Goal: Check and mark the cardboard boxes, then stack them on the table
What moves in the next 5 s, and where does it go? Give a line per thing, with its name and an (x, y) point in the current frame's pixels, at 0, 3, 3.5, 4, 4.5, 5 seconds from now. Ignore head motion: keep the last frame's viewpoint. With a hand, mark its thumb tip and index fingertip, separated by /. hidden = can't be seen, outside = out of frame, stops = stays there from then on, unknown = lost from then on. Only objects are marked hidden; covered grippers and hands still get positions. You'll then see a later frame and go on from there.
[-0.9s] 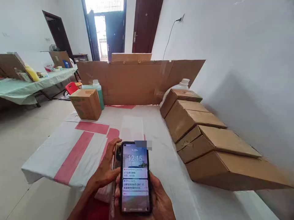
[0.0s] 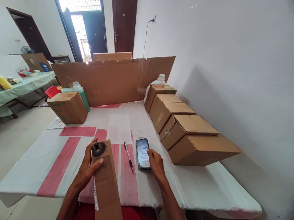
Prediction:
narrow plain cardboard box with white label: (106, 180) hidden hidden (186, 157) stops
cardboard box with green coconut print: (68, 108) (73, 111) (78, 113) (78, 140) (80, 154) (92, 142)
left hand: (102, 156)/(97, 140) (63, 115)/(64, 116) unknown
right hand: (147, 147)/(148, 157) (100, 130)/(103, 126) (92, 124)/(92, 117) (95, 171)/(92, 151) (111, 151)/(111, 139) (121, 137)/(121, 126)

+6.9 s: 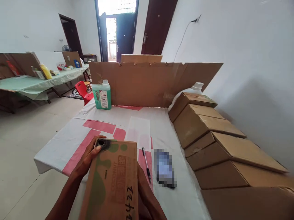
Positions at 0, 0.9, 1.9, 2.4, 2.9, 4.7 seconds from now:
black smartphone: (165, 169) (165, 169) (165, 169) (161, 161) (157, 164) (128, 198)
cardboard box with green coconut print: (113, 180) (116, 192) (111, 188) (112, 186) (111, 184) hidden
pen with black grip: (146, 164) (180, 172) (160, 143) (141, 160) (141, 160) hidden
left hand: (100, 145)/(105, 139) (106, 169)/(107, 144) (103, 161)/(102, 142) (104, 158)/(103, 141) (102, 159)/(101, 141) unknown

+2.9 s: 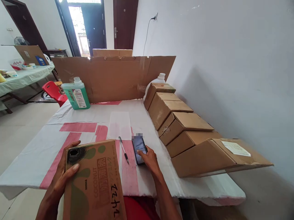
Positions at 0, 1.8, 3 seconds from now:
black smartphone: (140, 150) (65, 181) hidden
right hand: (138, 149)/(139, 150) (106, 157)/(68, 188) unknown

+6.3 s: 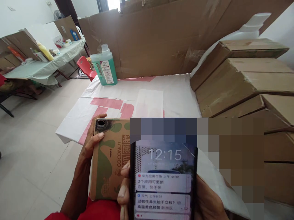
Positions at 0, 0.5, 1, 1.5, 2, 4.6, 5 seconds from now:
black smartphone: hidden (162, 182) (183, 139) (181, 146) (179, 144) (183, 149) (183, 149)
narrow plain cardboard box with white label: (278, 177) (278, 177) (278, 177) (278, 177) (278, 177) hidden (245, 149)
cardboard box with green coconut print: (111, 160) (111, 160) (116, 163) (113, 153) (121, 149) (94, 75) (94, 75)
left hand: (104, 133)/(106, 115) (103, 133)/(105, 115) (101, 133)/(104, 117) (102, 125)/(106, 118) (99, 129)/(104, 124) (222, 162)/(212, 133) (204, 161)/(200, 132)

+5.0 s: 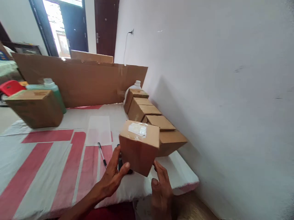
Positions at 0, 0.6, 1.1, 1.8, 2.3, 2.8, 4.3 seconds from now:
narrow plain cardboard box with white label: (139, 147) (76, 148) (72, 156) (71, 148) (81, 177) (77, 183) (82, 186)
pen with black grip: (102, 155) (102, 155) (102, 155) (102, 155) (102, 155) (102, 155) (112, 142)
left hand: (128, 162)/(125, 143) (70, 168)/(67, 151) (55, 160)/(66, 148) (55, 157)/(59, 143) (69, 158)/(75, 152) (71, 155)/(74, 143) (84, 167)/(79, 143)
right hand: (154, 179)/(152, 161) (93, 147)/(90, 144) (95, 145)/(92, 141) (92, 145)/(89, 139) (80, 155)/(90, 151) (80, 164)/(87, 162) (111, 149)/(113, 153)

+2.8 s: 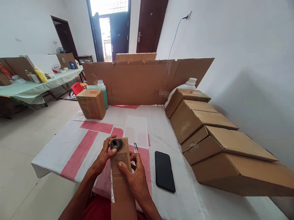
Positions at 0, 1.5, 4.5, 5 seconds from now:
black smartphone: (164, 171) (164, 171) (126, 184) (159, 162)
narrow plain cardboard box with white label: (122, 179) (128, 186) (109, 179) (122, 183)
pen with black grip: (136, 150) (151, 147) (146, 158) (146, 158)
left hand: (115, 149)/(116, 137) (127, 165)/(121, 139) (105, 170)/(117, 168) (118, 159)/(113, 139)
right hand: (122, 160)/(128, 160) (149, 155)/(153, 160) (134, 165)/(112, 167) (169, 156)/(151, 155)

